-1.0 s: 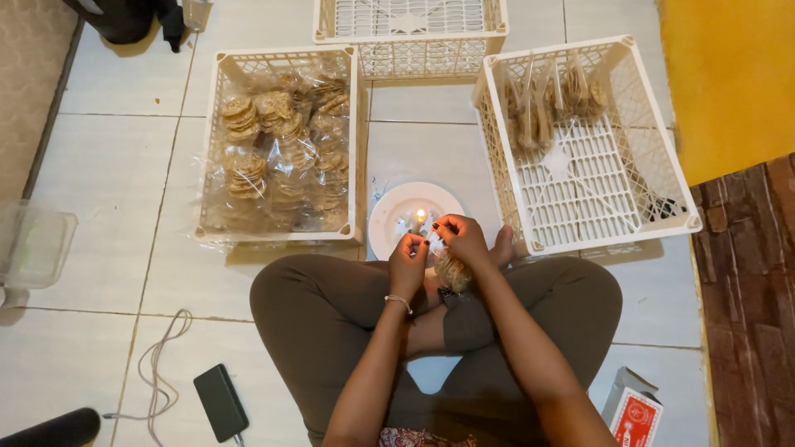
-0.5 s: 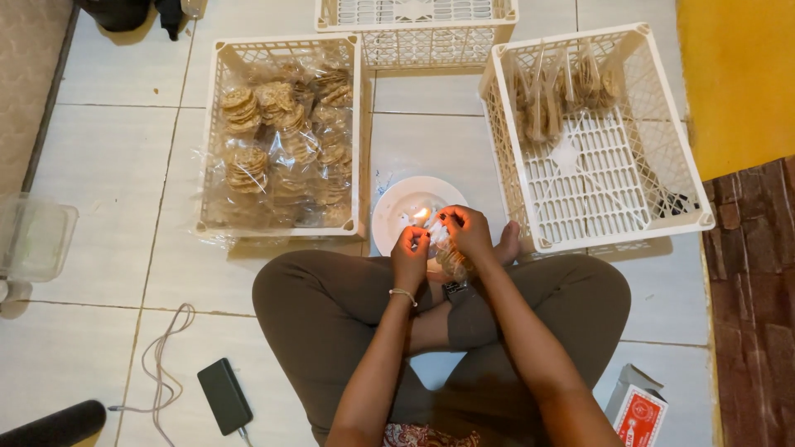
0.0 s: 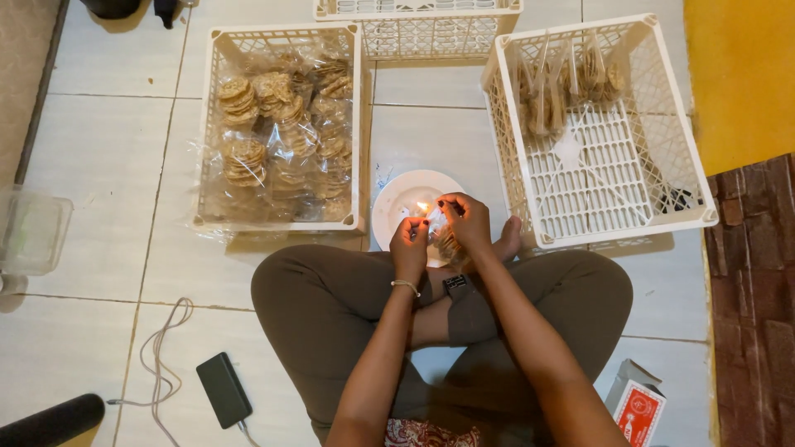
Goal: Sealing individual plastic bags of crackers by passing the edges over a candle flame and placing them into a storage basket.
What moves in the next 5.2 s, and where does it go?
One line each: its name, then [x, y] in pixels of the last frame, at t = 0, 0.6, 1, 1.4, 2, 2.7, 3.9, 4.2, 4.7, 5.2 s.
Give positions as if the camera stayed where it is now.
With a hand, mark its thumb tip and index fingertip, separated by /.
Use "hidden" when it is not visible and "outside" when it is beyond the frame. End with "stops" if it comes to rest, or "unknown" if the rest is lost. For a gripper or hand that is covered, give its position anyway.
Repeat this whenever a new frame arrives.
clear plastic bag of crackers: [446, 242] [443, 242] [443, 243] [443, 238] [442, 237] [458, 266] [489, 322] [488, 328] [474, 353] [539, 400]
left hand: [425, 221]/[427, 220] [422, 225]/[424, 224] [423, 229]/[425, 227] [425, 224]/[427, 223] [424, 219]/[427, 218] [451, 251]/[444, 244] [490, 343]/[496, 337] [494, 345]/[495, 340] [449, 323]/[452, 320] [541, 352]/[542, 342]
right hand: [443, 204]/[439, 203] [441, 208]/[438, 207] [439, 210]/[438, 209] [443, 204]/[451, 196] [443, 200]/[453, 193] [469, 227]/[486, 229] [495, 339]/[501, 320] [489, 352]/[498, 320] [646, 294]/[644, 286] [616, 351]/[627, 341]

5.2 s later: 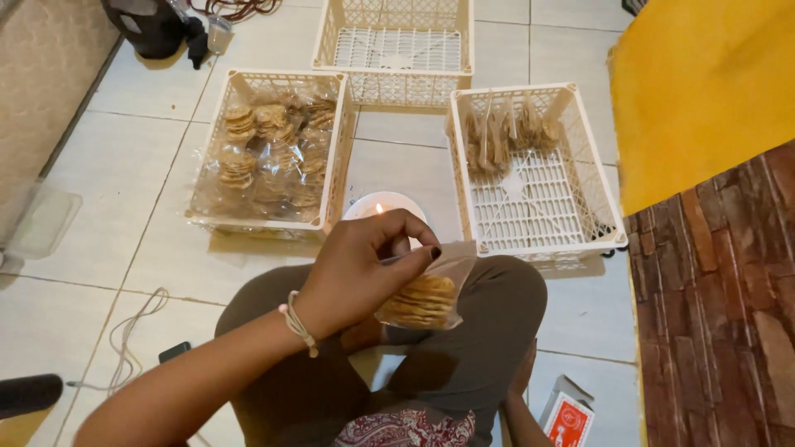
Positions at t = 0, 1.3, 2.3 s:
clear plastic bag of crackers: [422, 293] [378, 193] [371, 250]
left hand: [423, 254]/[426, 250] [381, 153]/[385, 149] [365, 232]/[368, 231]
right hand: [562, 370]/[571, 360] [576, 399]/[575, 389] [383, 228]/[380, 226]

